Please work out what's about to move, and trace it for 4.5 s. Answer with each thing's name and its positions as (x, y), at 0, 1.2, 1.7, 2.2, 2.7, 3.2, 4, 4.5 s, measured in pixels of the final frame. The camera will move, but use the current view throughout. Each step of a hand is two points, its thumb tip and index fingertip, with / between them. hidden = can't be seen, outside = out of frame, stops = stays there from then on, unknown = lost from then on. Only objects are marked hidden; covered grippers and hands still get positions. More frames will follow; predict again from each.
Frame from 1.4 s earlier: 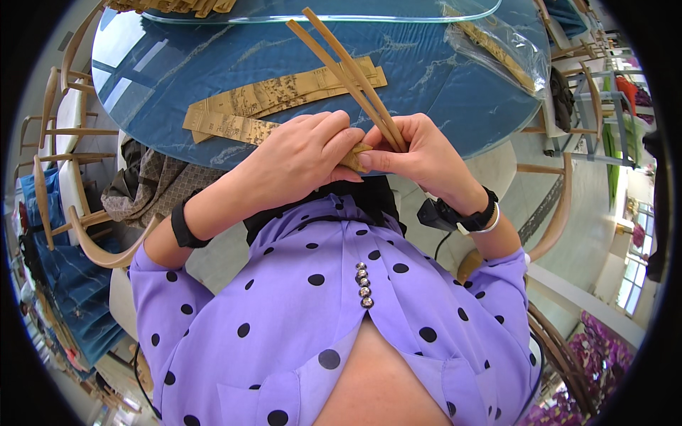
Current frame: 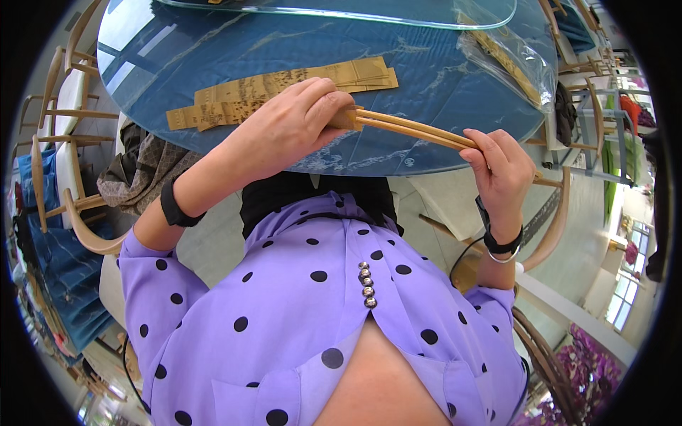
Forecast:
pair of wooden chopsticks: (453, 140) (383, 79) (367, 93) (368, 92) (353, 113) (368, 86) (357, 89) (370, 74)
brown printed paper chopstick sleeve: (261, 111) (300, 113) (302, 115) (302, 111) (301, 106) (297, 109) stops
left hand: (341, 133)/(350, 100) (367, 162)/(379, 122) (363, 175)/(382, 128) (357, 158)/(375, 119) (354, 131)/(356, 124) (359, 137)/(352, 133) (358, 141)/(353, 138) (365, 148)/(365, 121)
right hand: (454, 147)/(470, 133) (389, 148)/(382, 144) (387, 161)/(375, 156) (389, 152)/(381, 153) (385, 151)/(379, 154) (385, 153)/(373, 140) (379, 154)/(373, 143) (380, 143)/(383, 136)

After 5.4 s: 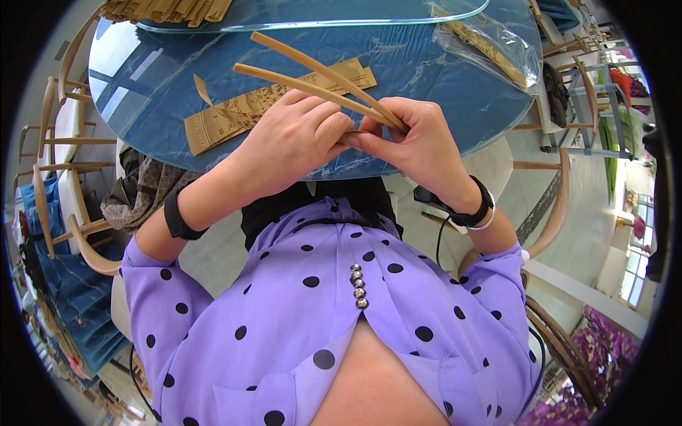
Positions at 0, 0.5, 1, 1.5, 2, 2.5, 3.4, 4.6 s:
pair of wooden chopsticks: (328, 86) (333, 90) (438, 134) (432, 140) (427, 141) (427, 135) (392, 136) (371, 135)
brown printed paper chopstick sleeve: (271, 127) (268, 127) (256, 124) (257, 125) (258, 119) (254, 129) (245, 87) (221, 81)
left hand: (348, 145)/(338, 132) (347, 147)/(339, 132) (335, 136)/(323, 119) (336, 136)/(325, 116) (333, 136)/(330, 107) (329, 116)/(323, 111) (276, 102)/(259, 84) (265, 94)/(278, 120)
right hand: (354, 140)/(366, 134) (356, 143)/(382, 121) (441, 145)/(466, 130) (432, 144)/(449, 143) (426, 150)/(444, 145) (427, 138)/(434, 125) (392, 147)/(411, 151) (372, 148)/(384, 137)

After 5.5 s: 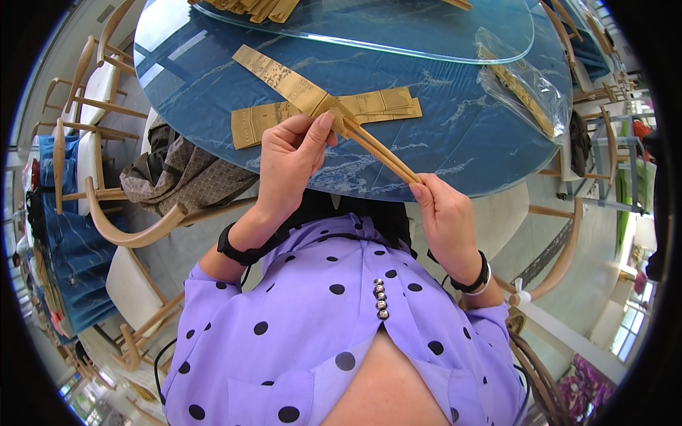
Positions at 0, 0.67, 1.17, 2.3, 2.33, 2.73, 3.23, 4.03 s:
pair of wooden chopsticks: (406, 173) (407, 167) (398, 176) (403, 171) (404, 169) (411, 162) (392, 140) (381, 146)
brown printed paper chopstick sleeve: (294, 88) (287, 86) (285, 94) (295, 98) (296, 96) (311, 91) (273, 82) (259, 85)
left hand: (325, 115)/(333, 137) (333, 119)/(343, 129) (317, 105)/(334, 106) (326, 107)/(353, 120) (326, 107)/(352, 122) (347, 119)/(353, 136) (289, 80)/(316, 85) (300, 96)/(326, 100)
right hand: (408, 185)/(416, 179) (406, 178)/(415, 168) (401, 187)/(410, 178) (403, 181)/(413, 171) (404, 180)/(414, 170) (409, 173)/(419, 163) (429, 175)/(438, 161) (420, 183)/(431, 176)

